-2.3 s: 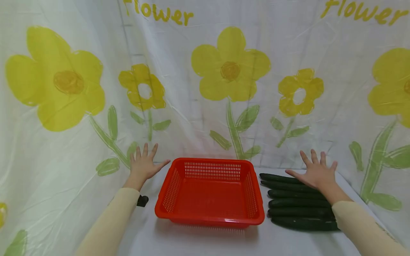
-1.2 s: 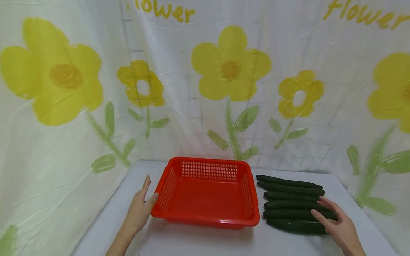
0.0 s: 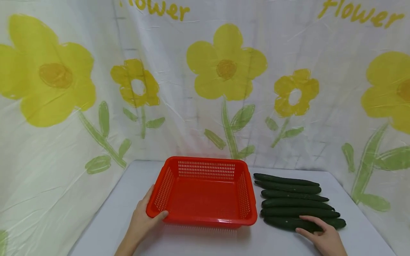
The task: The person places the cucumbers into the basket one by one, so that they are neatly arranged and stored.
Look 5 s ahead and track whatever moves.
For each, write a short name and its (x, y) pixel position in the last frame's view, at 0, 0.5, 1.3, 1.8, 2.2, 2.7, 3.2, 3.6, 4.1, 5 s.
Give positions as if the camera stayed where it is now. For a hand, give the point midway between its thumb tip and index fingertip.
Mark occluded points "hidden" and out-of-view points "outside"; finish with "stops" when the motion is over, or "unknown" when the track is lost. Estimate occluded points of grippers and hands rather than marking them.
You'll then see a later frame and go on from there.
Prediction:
dark green cucumber: (303, 224) (304, 224) (304, 226) (305, 220) (305, 202) (291, 182) (277, 171) (263, 161) (238, 153) (215, 159)
right hand: (295, 223) (294, 225) (293, 224) (296, 217) (296, 198) (281, 179) (267, 169) (252, 159) (227, 152) (203, 158)

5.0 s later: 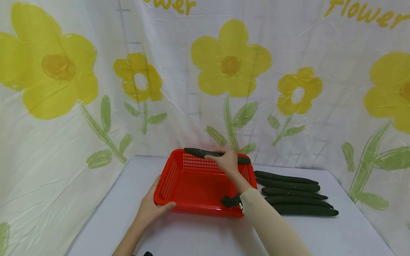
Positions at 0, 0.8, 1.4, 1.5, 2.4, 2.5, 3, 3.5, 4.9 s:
dark green cucumber: (217, 156) (213, 160) (213, 164) (213, 165) (210, 174) stops
right hand: (205, 155) (202, 159) (201, 162) (201, 164) (200, 162) (201, 159) (212, 153) (245, 169) (293, 207)

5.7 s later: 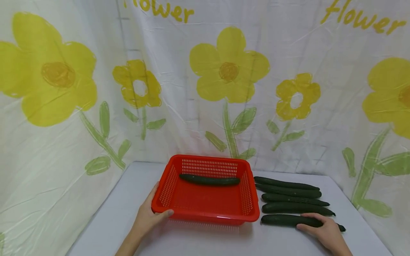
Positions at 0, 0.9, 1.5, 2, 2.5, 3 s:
dark green cucumber: (302, 221) (303, 220) (303, 214) (303, 201) (297, 190) (291, 179)
right hand: (296, 219) (298, 218) (299, 213) (298, 198) (291, 187) (288, 178)

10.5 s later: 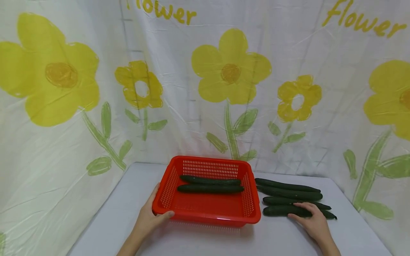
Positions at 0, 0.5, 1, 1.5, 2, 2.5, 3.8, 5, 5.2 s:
dark green cucumber: (300, 211) (303, 214) (303, 214) (303, 214) (303, 214) (302, 208) (272, 168) (239, 158) (233, 159)
right hand: (289, 210) (292, 212) (293, 213) (292, 213) (292, 213) (292, 206) (264, 166) (230, 156) (225, 157)

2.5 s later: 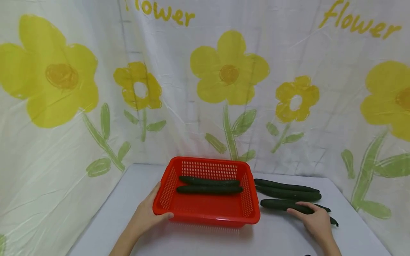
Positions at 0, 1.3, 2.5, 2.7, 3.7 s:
dark green cucumber: (300, 208) (271, 168) (238, 158) (232, 159) (211, 170)
right hand: (291, 207) (263, 166) (229, 156) (224, 157) (202, 168)

